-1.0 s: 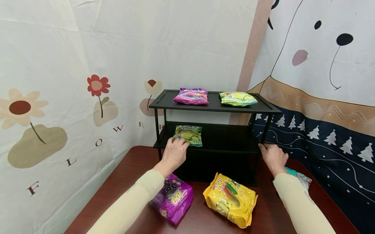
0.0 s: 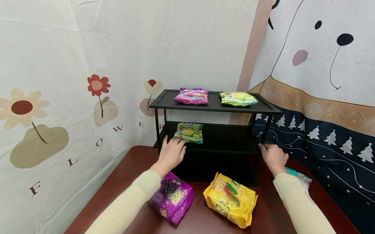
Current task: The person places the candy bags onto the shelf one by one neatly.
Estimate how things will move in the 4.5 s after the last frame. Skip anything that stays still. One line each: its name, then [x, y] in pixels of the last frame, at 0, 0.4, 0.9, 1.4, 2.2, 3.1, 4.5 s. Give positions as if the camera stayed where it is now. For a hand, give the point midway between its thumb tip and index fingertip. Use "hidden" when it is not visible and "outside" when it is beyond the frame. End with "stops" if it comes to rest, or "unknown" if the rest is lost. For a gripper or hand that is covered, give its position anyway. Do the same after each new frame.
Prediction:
left hand: [181, 143] [171, 137] [158, 130] [148, 128] [155, 137] stops
right hand: [257, 150] [257, 149] [257, 149] [257, 148] [257, 147] [257, 147] [271, 154]

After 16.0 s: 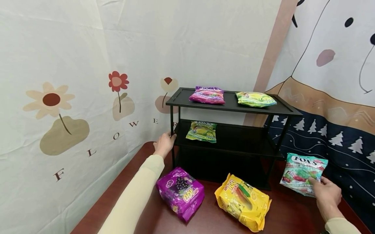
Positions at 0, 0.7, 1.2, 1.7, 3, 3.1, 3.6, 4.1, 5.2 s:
teal Fox's mint candy bag: [304, 174] [316, 164] [316, 159] [303, 157] [267, 147] [265, 146] [255, 140] [251, 145] [250, 140]
right hand: [313, 178] [323, 170] [321, 166] [310, 162] [272, 150] [269, 148] [262, 140] [257, 141] [241, 153]

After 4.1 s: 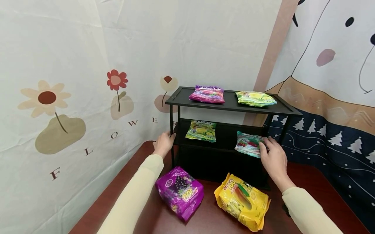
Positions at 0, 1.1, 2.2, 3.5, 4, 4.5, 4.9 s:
teal Fox's mint candy bag: [251, 144] [250, 140] [248, 137] stops
right hand: [257, 141] [241, 153] [238, 154] [240, 170] [242, 185] [246, 195] [246, 197]

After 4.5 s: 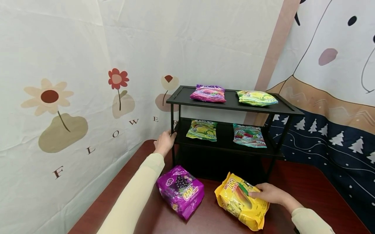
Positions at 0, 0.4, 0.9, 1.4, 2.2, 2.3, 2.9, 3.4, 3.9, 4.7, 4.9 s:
yellow mango candy bag: [243, 200] [243, 200] [242, 200] [240, 198] [240, 188] [240, 186] [246, 172] [243, 173] [244, 172] [244, 169] [244, 169]
right hand: [246, 194] [246, 196] [246, 197] [247, 196] [247, 185] [247, 183] [254, 172] [252, 175] [238, 186] stops

